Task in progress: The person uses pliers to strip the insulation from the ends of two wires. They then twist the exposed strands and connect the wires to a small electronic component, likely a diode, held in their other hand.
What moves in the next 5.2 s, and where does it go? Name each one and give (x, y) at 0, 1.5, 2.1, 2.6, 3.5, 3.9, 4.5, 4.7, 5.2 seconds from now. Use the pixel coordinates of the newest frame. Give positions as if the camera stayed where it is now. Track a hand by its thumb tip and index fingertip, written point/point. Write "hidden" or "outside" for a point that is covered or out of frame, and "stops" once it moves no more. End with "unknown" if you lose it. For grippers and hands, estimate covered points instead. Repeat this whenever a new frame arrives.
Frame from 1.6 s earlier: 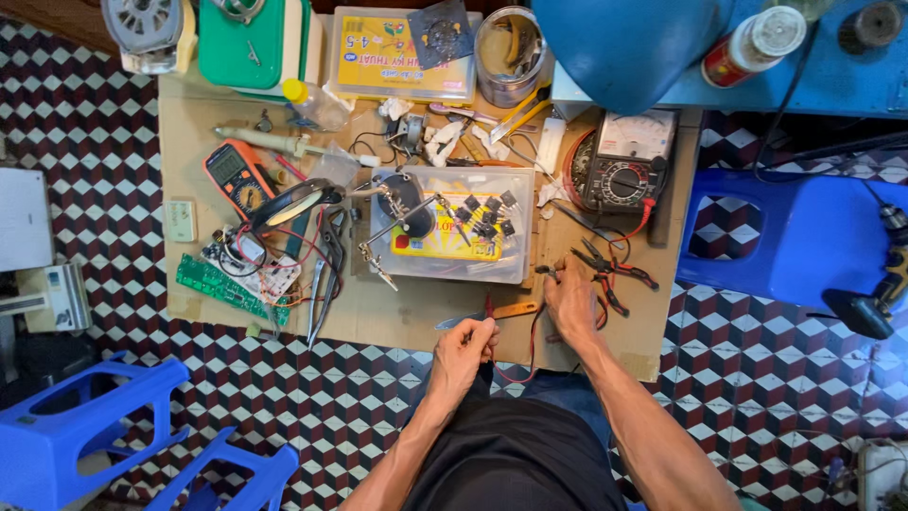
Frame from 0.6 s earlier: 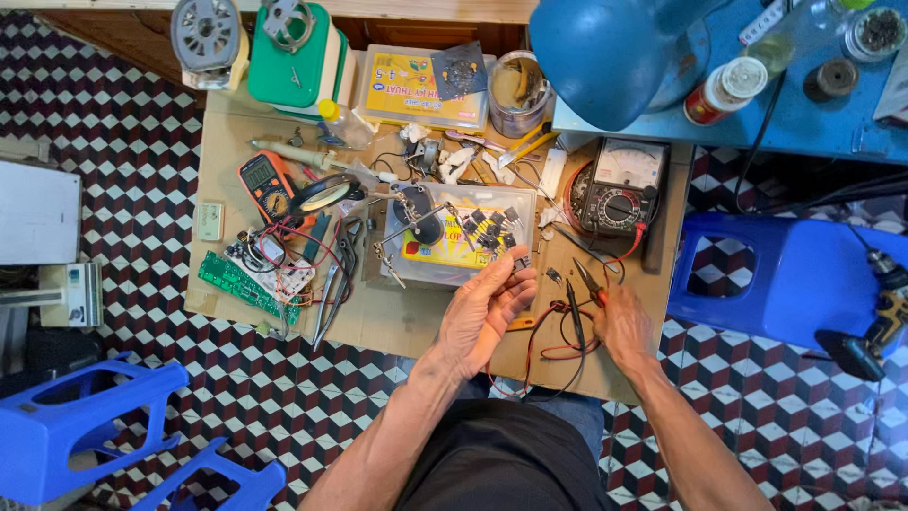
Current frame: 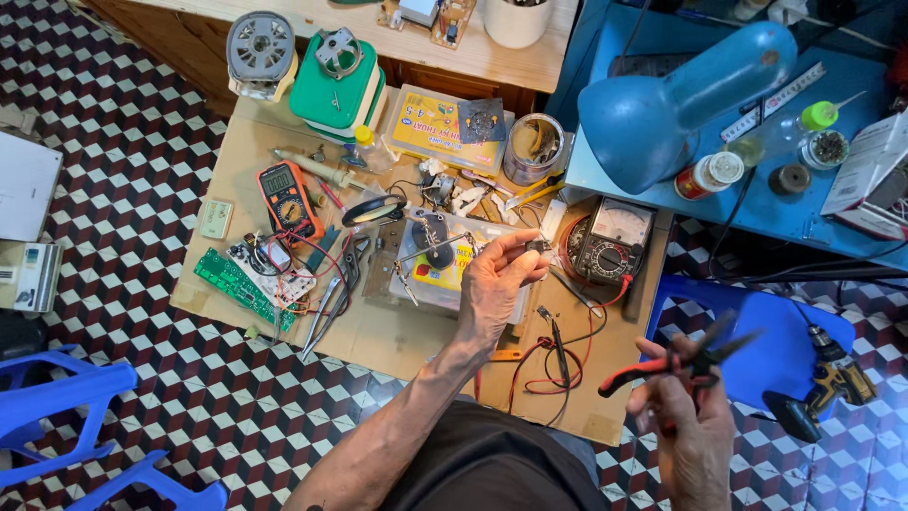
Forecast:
red and black needle-nose pliers: (684, 365) (563, 277) (581, 281) (584, 303) (581, 310) (576, 308) stops
small black electronic component: (539, 246) (529, 238) (543, 236) (553, 228) (549, 240) (553, 234) stops
left hand: (531, 256)/(534, 237) (532, 251)/(520, 233) (546, 246)/(533, 231) (536, 225)/(538, 213) (550, 249)/(550, 235) (546, 244)/(546, 231) stops
right hand: (673, 371)/(659, 343) (573, 309)/(576, 264) (587, 304)/(591, 266) (573, 314)/(562, 324) (580, 309)/(561, 320) (578, 306)/(544, 307) stops

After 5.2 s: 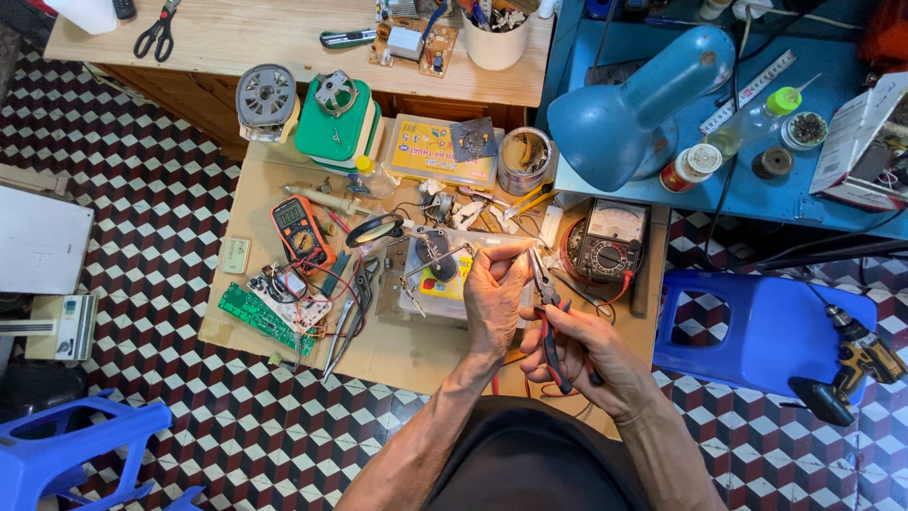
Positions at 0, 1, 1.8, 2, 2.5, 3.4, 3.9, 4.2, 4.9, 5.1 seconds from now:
small black electronic component: (526, 250) (525, 249) (525, 253) (524, 256) (527, 258) (537, 260) (531, 261) (533, 262) (542, 266) (544, 266)
left hand: (523, 257)/(519, 247) (513, 258)/(520, 247) (515, 260)/(519, 244) (509, 255)/(512, 252) (514, 264)/(508, 260) (523, 264)/(518, 258) (516, 268)/(523, 256) (523, 272)/(527, 262) (533, 271)/(539, 263) (535, 274)/(540, 264)
right hand: (558, 309)/(526, 315) (568, 315)/(532, 322) (554, 321)/(560, 322) (558, 321)/(549, 337) (544, 317)/(530, 331) (557, 318)/(532, 327) (560, 317)/(533, 327) (558, 309)/(531, 315) (562, 312)/(540, 323) (566, 314)/(543, 321)

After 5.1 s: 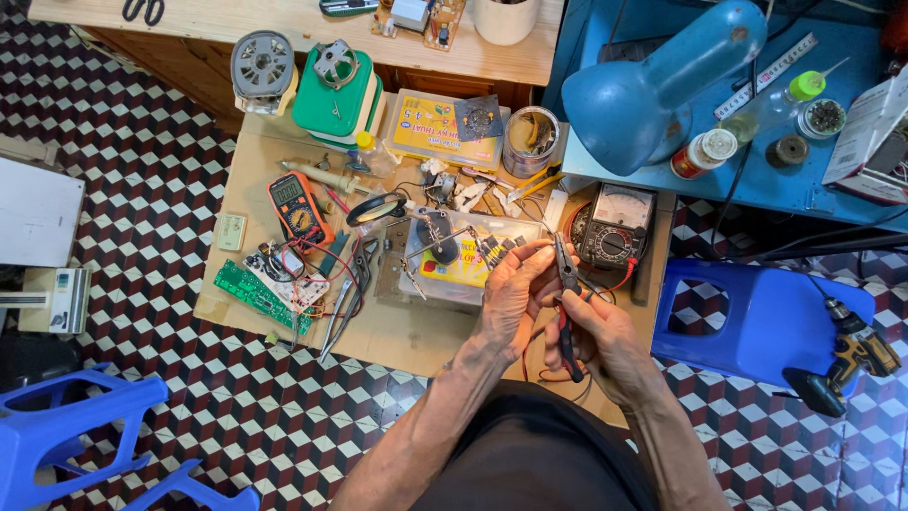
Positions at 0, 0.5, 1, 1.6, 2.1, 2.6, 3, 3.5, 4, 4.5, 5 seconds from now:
red and black needle-nose pliers: (570, 297) (574, 298) (587, 291) (577, 271) (570, 244) (565, 246) (569, 281) (575, 283) (570, 292) (566, 291) (565, 298)
small black electronic component: (552, 246) (554, 248) (562, 247) (554, 234) (556, 206) (552, 209) (540, 216) (535, 219) (540, 221) (543, 227) (538, 229)
left hand: (542, 254)/(547, 244) (547, 251)/(550, 244) (539, 246)/(557, 234) (540, 233)/(556, 224) (538, 206)/(562, 205) (537, 201)/(556, 205) (529, 212)/(537, 205) (532, 222)/(535, 209) (537, 227)/(541, 209) (540, 234)/(542, 218) (530, 234)/(534, 221)
right hand: (573, 296)/(548, 302) (579, 296)/(552, 303) (595, 283)/(564, 297) (580, 261)/(551, 275) (574, 236)/(547, 243) (573, 234)/(545, 242) (573, 280)/(548, 286) (573, 281)/(561, 300) (570, 291)/(557, 308) (566, 290)/(551, 306) (563, 298)/(555, 315)

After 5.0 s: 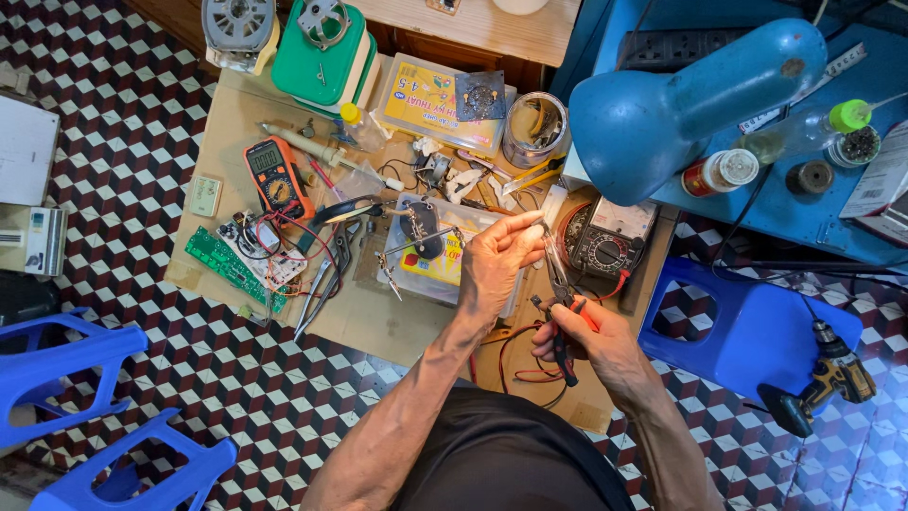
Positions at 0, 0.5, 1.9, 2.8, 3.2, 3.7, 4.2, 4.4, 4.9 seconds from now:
red and black needle-nose pliers: (565, 305) (567, 305) (561, 304) (561, 303) (572, 300) (563, 303) (571, 302) (575, 300) (587, 313)
small black electronic component: (543, 226) (549, 232) (545, 228) (545, 240) (547, 249) (553, 244) stops
left hand: (533, 231)/(540, 214) (543, 240)/(549, 224) (541, 233)/(541, 217) (533, 246)/(532, 234) (535, 254)/(546, 250) (537, 248)/(553, 239) (546, 250)/(562, 241) (549, 255)/(562, 245) (544, 250)/(549, 231)
right hand: (562, 307)/(551, 321) (566, 305)/(551, 319) (558, 301)/(542, 316) (565, 304)/(541, 309) (574, 299)/(550, 306) (571, 296)/(542, 300) (575, 295)/(548, 306) (582, 299)/(554, 311) (593, 313)/(561, 318)

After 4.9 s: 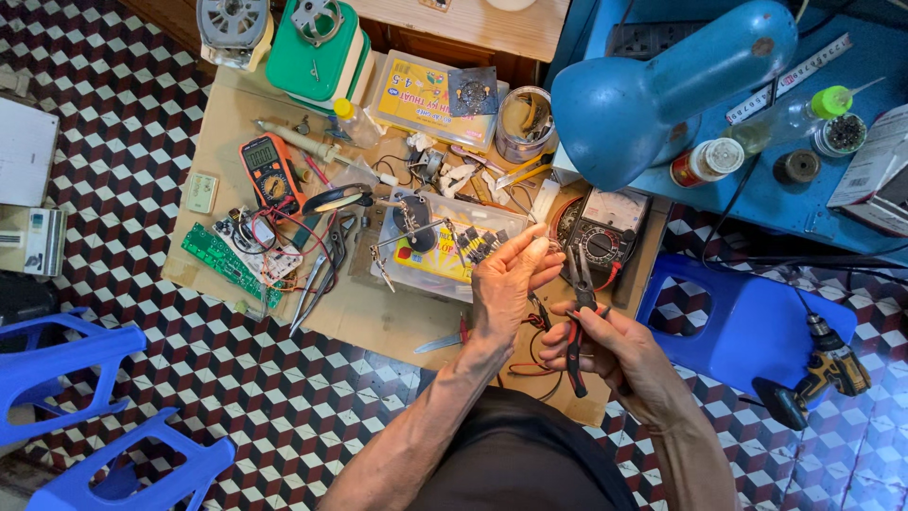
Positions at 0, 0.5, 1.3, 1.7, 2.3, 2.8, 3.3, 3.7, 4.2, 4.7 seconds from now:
red and black needle-nose pliers: (583, 308) (576, 310) (572, 312) (570, 315) (558, 316) (576, 314) (573, 312) (584, 324) (562, 305) (555, 304)
small black electronic component: (550, 243) (548, 241) (549, 246) (549, 252) (541, 244) (544, 243) (547, 251) (542, 268) (535, 237) (523, 230)
left hand: (539, 245)/(545, 227) (542, 248)/(550, 218) (544, 255)/(551, 227) (545, 261)/(552, 236) (538, 253)/(540, 229) (536, 251)/(536, 235) (542, 259)/(544, 242) (534, 262)/(549, 254) (517, 242)/(528, 226) (510, 238)/(525, 227)
right hand: (588, 307)/(557, 314) (576, 317)/(561, 326) (571, 310)/(561, 329) (569, 309)/(558, 330) (558, 308)/(541, 327) (570, 318)/(557, 328) (566, 319)/(567, 326) (581, 327)/(577, 349) (570, 309)/(543, 310) (561, 306)/(536, 301)

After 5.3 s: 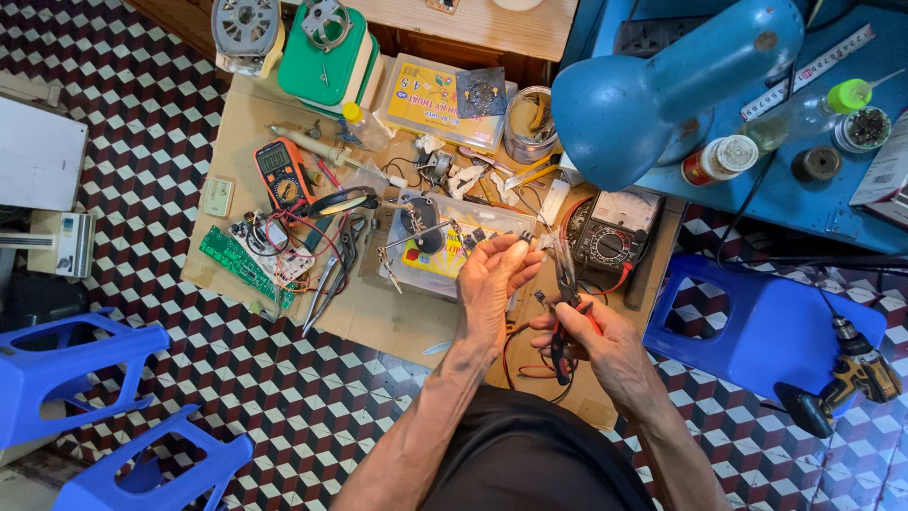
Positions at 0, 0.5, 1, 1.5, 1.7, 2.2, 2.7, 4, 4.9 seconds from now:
red and black needle-nose pliers: (569, 302) (562, 316) (559, 320) (560, 318) (557, 319) (553, 319) (550, 320) (555, 321) (561, 324)
small black electronic component: (526, 237) (541, 238) (539, 248) (540, 250) (538, 251) (534, 254) (533, 255) (536, 254) (540, 258)
left hand: (517, 249)/(513, 241) (539, 247)/(532, 235) (539, 259)/(540, 246) (532, 260)/(532, 249) (534, 260)/(534, 249) (530, 262)/(534, 251) (528, 263)/(531, 252) (531, 264)/(533, 253) (535, 267)/(535, 257)
right hand: (569, 306)/(549, 310) (563, 316)/(546, 324) (561, 318)/(549, 339) (563, 317)/(543, 330) (558, 320)/(542, 333) (556, 317)/(537, 332) (554, 316)/(532, 333) (560, 315)/(537, 333) (566, 321)/(540, 333)

